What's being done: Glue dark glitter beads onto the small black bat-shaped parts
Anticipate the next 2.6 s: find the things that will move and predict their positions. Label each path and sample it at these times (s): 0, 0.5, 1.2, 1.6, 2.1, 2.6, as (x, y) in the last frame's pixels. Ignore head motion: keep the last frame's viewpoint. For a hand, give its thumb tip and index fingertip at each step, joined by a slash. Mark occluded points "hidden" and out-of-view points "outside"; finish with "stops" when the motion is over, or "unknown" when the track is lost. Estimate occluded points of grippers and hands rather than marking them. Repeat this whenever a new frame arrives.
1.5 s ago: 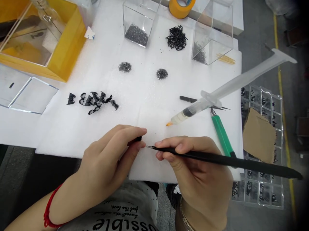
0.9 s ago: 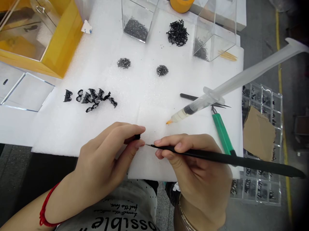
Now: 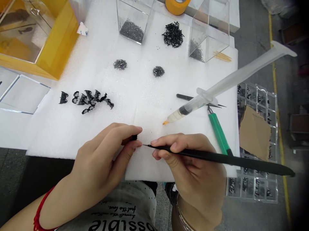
long black tweezers: (212, 157) (218, 142) (204, 143) (203, 142) (200, 138) (195, 135)
left hand: (133, 142)/(140, 131) (135, 145)/(134, 137) (133, 146)/(126, 148) (132, 145)/(126, 146) (131, 144)/(129, 146) (131, 145)/(127, 151)
right hand: (160, 151)/(173, 151) (172, 138)/(189, 135) (161, 136)/(176, 135) (160, 137)/(174, 134) (166, 136)/(176, 131) (162, 131)/(170, 132)

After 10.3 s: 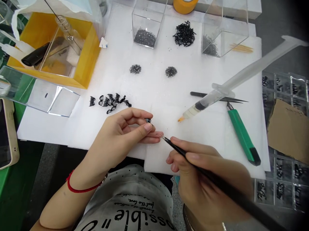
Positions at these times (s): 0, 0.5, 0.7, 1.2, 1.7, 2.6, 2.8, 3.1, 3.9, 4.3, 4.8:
long black tweezers: (215, 180) (207, 187) (206, 187) (222, 132) (225, 134) (224, 128) (223, 126) (223, 124) (223, 123) (218, 122) (215, 123)
small black bat-shaped part: (149, 121) (148, 121) (148, 122) (150, 124) (150, 123) (153, 127) (154, 129) (155, 129) stops
left hand: (156, 123)/(152, 117) (156, 122)/(154, 118) (155, 123)/(153, 119) (156, 125)/(155, 120) (157, 124)/(154, 121) (158, 130)/(158, 123) (158, 132)/(161, 123) (160, 133)/(162, 125) (159, 134)/(160, 128) stops
right hand: (176, 157)/(188, 157) (171, 158)/(175, 157) (171, 158)/(175, 159) (180, 133)/(187, 133) (180, 134)/(187, 131) (181, 131)/(191, 127) (184, 126)/(192, 122) (181, 125)/(188, 122) (182, 126)/(189, 121) (185, 125)/(188, 122) (185, 125)/(186, 122)

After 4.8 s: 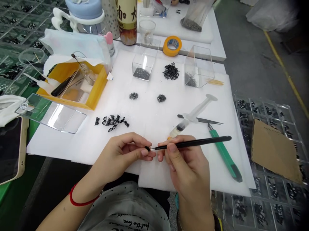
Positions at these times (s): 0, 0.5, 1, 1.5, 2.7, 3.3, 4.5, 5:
long black tweezers: (190, 143) (190, 142) (189, 142) (188, 142) (191, 146) (196, 149) (186, 99) (200, 85)
small black bat-shaped part: (147, 148) (148, 149) (148, 148) (147, 149) (148, 150) (101, 142) hidden (100, 138)
left hand: (150, 152)/(150, 146) (152, 151)/(151, 146) (152, 150)/(149, 146) (152, 150)/(150, 146) (152, 152)/(150, 148) (97, 138)/(102, 135) unknown
right hand: (170, 144)/(171, 142) (168, 143)/(170, 141) (171, 141)/(173, 140) (171, 143)/(172, 141) (170, 144)/(173, 143) (187, 144)/(183, 148) (178, 110)/(179, 110) (181, 89)/(184, 91)

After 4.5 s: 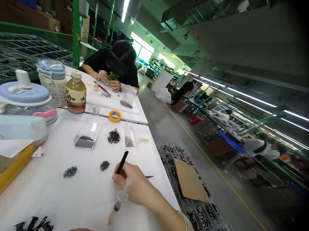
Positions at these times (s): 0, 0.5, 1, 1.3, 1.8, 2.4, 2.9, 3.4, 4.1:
long black tweezers: (121, 166) (128, 154) (124, 156) (123, 156) (121, 160) stops
right hand: (115, 178)/(116, 178) (115, 159)/(119, 158) (110, 161)/(115, 161) (109, 161)/(115, 161) (107, 167)/(113, 166) stops

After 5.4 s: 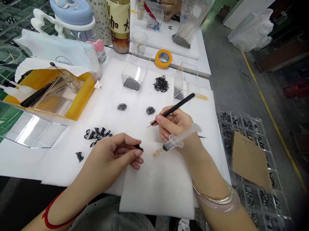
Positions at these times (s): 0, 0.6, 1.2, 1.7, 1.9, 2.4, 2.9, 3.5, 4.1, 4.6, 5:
long black tweezers: (171, 110) (165, 116) (165, 116) (165, 116) (165, 116) (165, 116) (165, 117) (164, 117) (145, 89) stops
small black bat-shaped part: (139, 148) (139, 140) (140, 141) (140, 142) (140, 142) (140, 143) (140, 143) (140, 143) (140, 147) (142, 147) (143, 148)
left hand: (144, 149)/(141, 147) (145, 142)/(133, 143) (145, 143)/(135, 144) (144, 143)/(135, 143) (144, 143)/(135, 143) (145, 144)/(137, 144) (145, 143)/(137, 144) (146, 143)/(137, 143) (144, 149)/(142, 145) (145, 152)/(144, 146) (146, 152)/(144, 146)
right hand: (156, 114)/(161, 116) (148, 124)/(154, 124) (145, 129)/(154, 126) (146, 130)/(153, 125) (146, 129)/(153, 126) (146, 130)/(153, 127) (146, 128)/(155, 126) (148, 127)/(154, 124) (128, 99)/(133, 97) (125, 102)/(131, 100) (126, 102)/(131, 100)

